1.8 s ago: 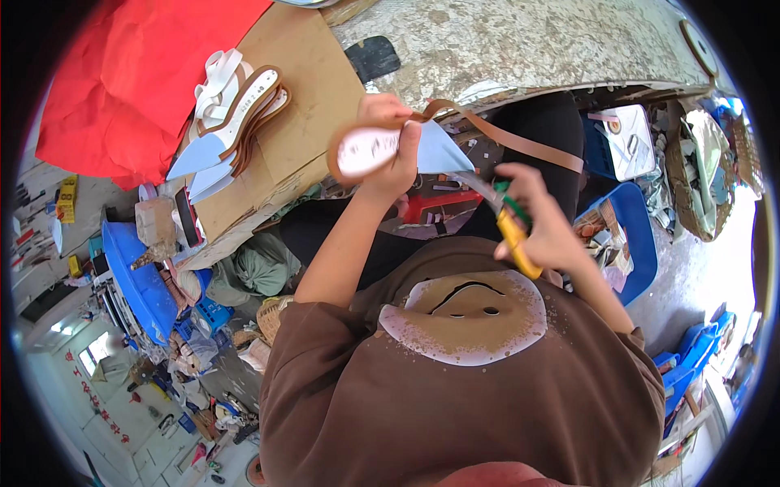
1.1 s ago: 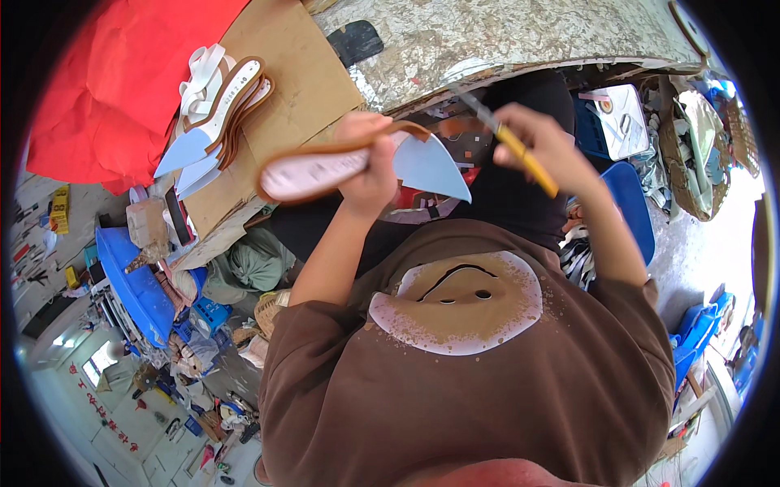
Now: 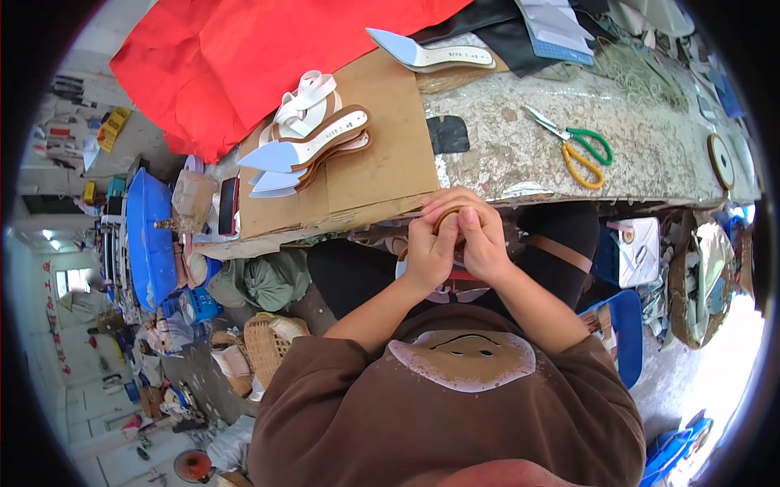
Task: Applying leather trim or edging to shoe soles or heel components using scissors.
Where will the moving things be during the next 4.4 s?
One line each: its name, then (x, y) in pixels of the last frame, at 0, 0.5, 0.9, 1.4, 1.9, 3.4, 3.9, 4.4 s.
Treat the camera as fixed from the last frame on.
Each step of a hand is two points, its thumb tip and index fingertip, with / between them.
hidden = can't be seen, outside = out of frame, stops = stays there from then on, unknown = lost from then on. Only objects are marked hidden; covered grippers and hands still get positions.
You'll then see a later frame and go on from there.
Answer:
white insole with blue toe: (448, 224) (304, 127) (314, 122) stops
white insole with blue toe: (429, 65) (429, 65) (432, 59) (436, 170) (503, 217) (454, 168) stops
white insole with blue toe: (429, 60) (429, 60) (431, 54) (428, 166) (423, 227) (470, 104) stops
white insole with blue toe: (429, 54) (429, 54) (431, 49) (426, 159) (434, 221) (472, 93) stops
short brown leather strip: (559, 252) (559, 252) (559, 252) (559, 252) hidden (553, 259) (475, 260) (509, 224)
left hand: (453, 211)/(469, 211) (353, 115)/(331, 97) (374, 158)/(352, 120) (446, 150)/(419, 110) (432, 229)/(465, 184) (531, 263)/(532, 248) (461, 260)/(462, 253) (430, 149)/(419, 142)
right hand: (460, 217)/(430, 217) (569, 140)/(577, 116) (460, 59)/(461, 41) (468, 181)/(468, 163) (526, 257)/(488, 234) (512, 199)/(513, 188) (478, 269)/(482, 250) (483, 207)/(482, 207)

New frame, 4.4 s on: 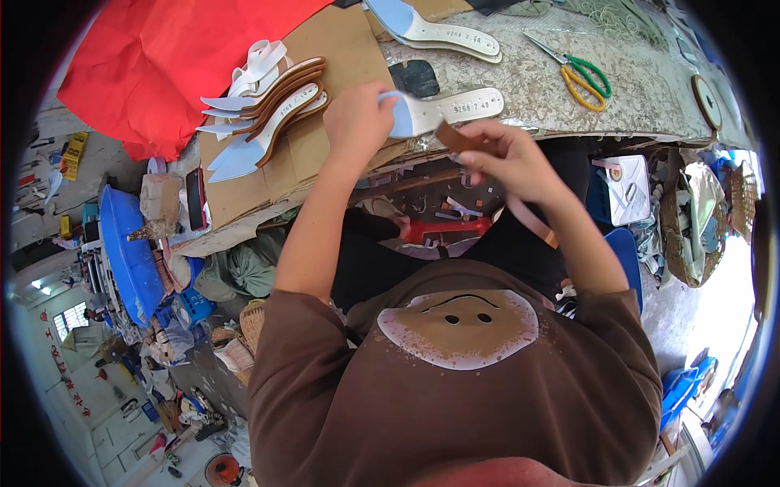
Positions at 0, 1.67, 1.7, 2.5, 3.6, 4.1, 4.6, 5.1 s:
white insole with blue toe: (427, 113) (432, 96) (432, 95) (431, 98) (435, 102) (431, 100) (459, 108) (467, 135)
short brown leather strip: (494, 164) (490, 146) (491, 147) (481, 99) (474, 109) (481, 143) (483, 98) (512, 124)
left hand: (393, 98)/(380, 93) (409, 93)/(400, 82) (409, 93)/(401, 82) (404, 93)/(395, 69) (412, 84)/(408, 82) (429, 84)/(442, 85) (453, 102)/(458, 101) (489, 147)/(464, 130)
right hand: (461, 150)/(460, 150) (449, 145)/(450, 132) (449, 139)/(452, 129) (421, 78)/(410, 72) (433, 90)/(439, 85) (456, 89)/(456, 84) (497, 102)/(501, 95) (516, 117)/(552, 125)

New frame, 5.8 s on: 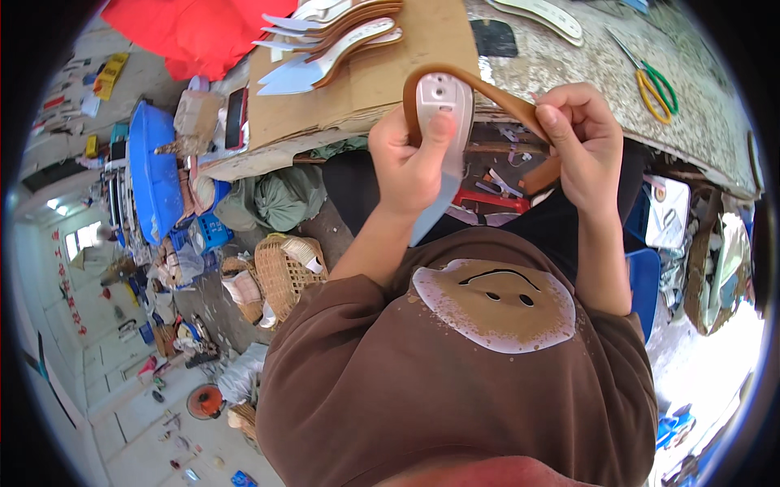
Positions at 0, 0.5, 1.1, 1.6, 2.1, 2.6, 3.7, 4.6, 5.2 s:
scissors with green and yellow handles: (643, 73) (643, 73) (643, 73) (643, 73) (643, 73) (643, 73) (585, 152) (545, 188) (578, 167)
white insole with blue toe: (444, 152) (455, 136) (442, 127) (417, 180) (459, 224) (448, 104) (434, 118) (483, 192) (437, 130)
short brown leather strip: (469, 78) (420, 44) (364, 44) (279, 225) (393, 360) (353, 27) (362, 174) (444, 281) (285, 146)
left hand: (447, 115)/(451, 121) (456, 66)/(458, 62) (490, 122)/(491, 105) (469, 143)/(453, 120) (498, 259)/(477, 167) (476, 89)/(494, 98) (467, 99)/(451, 71) (515, 169)/(508, 136) (489, 113)/(477, 93)
right hand: (537, 108)/(536, 103) (464, 99)/(478, 93) (498, 121)/(500, 118) (503, 146)/(515, 178) (497, 177)/(509, 159) (498, 155)/(508, 138) (584, 153)/(599, 115) (540, 215)/(535, 176) (569, 181)/(571, 152)

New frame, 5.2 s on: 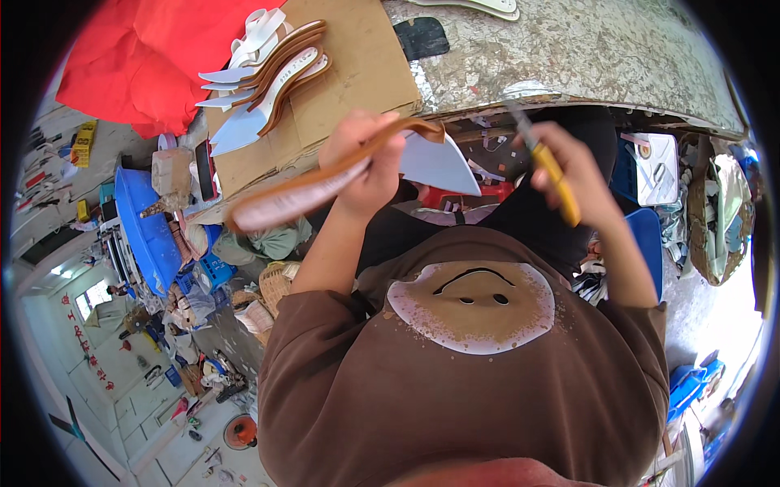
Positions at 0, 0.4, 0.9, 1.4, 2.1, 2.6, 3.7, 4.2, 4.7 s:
scissors with green and yellow handles: (539, 152) (609, 17) (609, 17) (609, 17) (609, 17) (609, 17) (609, 17) (595, 12) (562, 174)
white insole with blue toe: (366, 163) (384, 136) (404, 134) (319, 89) (281, 52) (264, 69) stops
short brown leather strip: (234, 214) (235, 113) (304, 97) (390, 53) (322, 18) (317, 25) stops
long brown leather strip: hidden hidden hidden hidden hidden hidden (591, 207) (573, 198) (529, 179)
left hand: (410, 134)/(393, 117) (412, 112)/(405, 110) (446, 130)/(440, 125) (366, 47)/(369, 56) (260, 84)/(241, 76) (289, 128)/(283, 122) (465, 272)/(463, 277) (458, 133)/(478, 127) (476, 112)/(476, 110)
right hand: (526, 174)/(526, 140) (551, 82)/(539, 50) (451, 144)/(461, 152) (465, 163)/(477, 171) unknown

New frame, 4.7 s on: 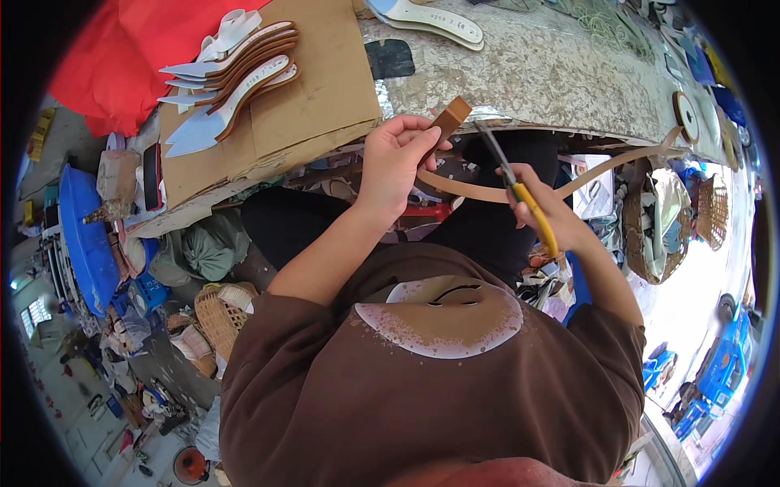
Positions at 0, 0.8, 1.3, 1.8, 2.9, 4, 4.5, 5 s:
scissors with green and yellow handles: (517, 186) (545, 144) (593, 65) stops
white insole with blue toe: (417, 22) (417, 22) (417, 22) (399, 19) (578, 105) (437, 85) (429, 74) (429, 73)
white insole with blue toe: (417, 13) (417, 13) (417, 13) (398, 11) (426, 43) (419, 29) stops
long brown leather strip: (481, 192) (509, 189) (508, 168) hidden (635, 154) (493, 102) (505, 102) (505, 102)
left hand: (436, 130)/(435, 128) (454, 155)/(451, 151) (431, 120)/(425, 120) (392, 34)/(381, 31) (420, 39)/(431, 24) (412, 73)/(412, 66) (397, 67)/(395, 47) (402, 66)/(401, 48)
right hand: (513, 203)/(502, 169) (530, 152)/(540, 127) (456, 98)/(439, 101) (426, 29)/(442, 11) (599, 136)/(563, 114) (433, 30)/(433, 39) (420, 53)/(422, 43) (416, 58)/(409, 50)

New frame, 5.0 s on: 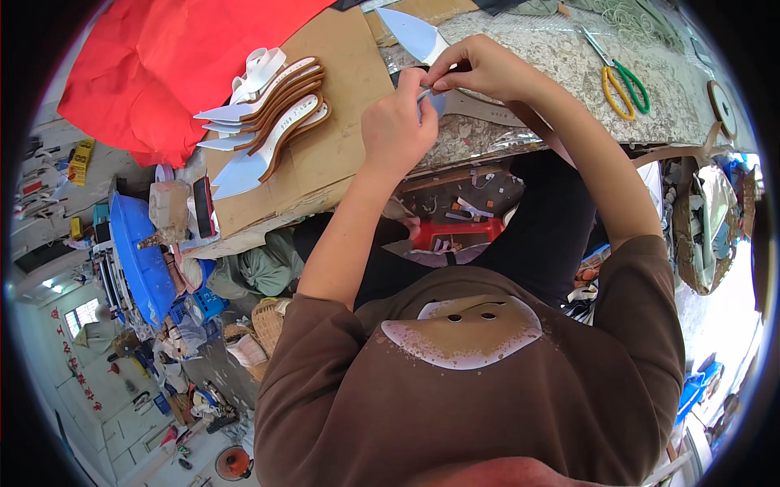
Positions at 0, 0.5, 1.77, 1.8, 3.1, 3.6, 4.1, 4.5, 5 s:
white insole with blue toe: (456, 103) (459, 108) (455, 107) (455, 106) (499, 112) (522, 160) (365, 260) (363, 261) (437, 228)
long brown leather strip: (536, 125) (549, 126) (555, 119) (555, 118) (517, 106) (533, 157) (434, 199) (377, 152) (448, 173)
left hand: (428, 99)/(423, 80) (431, 111)/(429, 112) (448, 89)/(459, 87) (449, 88)/(460, 86) (492, 111)/(497, 103) (519, 181)/(495, 163) (388, 243)/(382, 220) (350, 192)/(368, 146) (427, 135)/(445, 142)
right hand: (441, 88)/(433, 80) (458, 92)/(460, 88) (483, 97)/(478, 90) (487, 98)/(482, 91) (536, 110)/(536, 102) (551, 151)/(585, 162) (500, 210)/(504, 187) (401, 186)/(413, 182) (455, 188)/(474, 181)

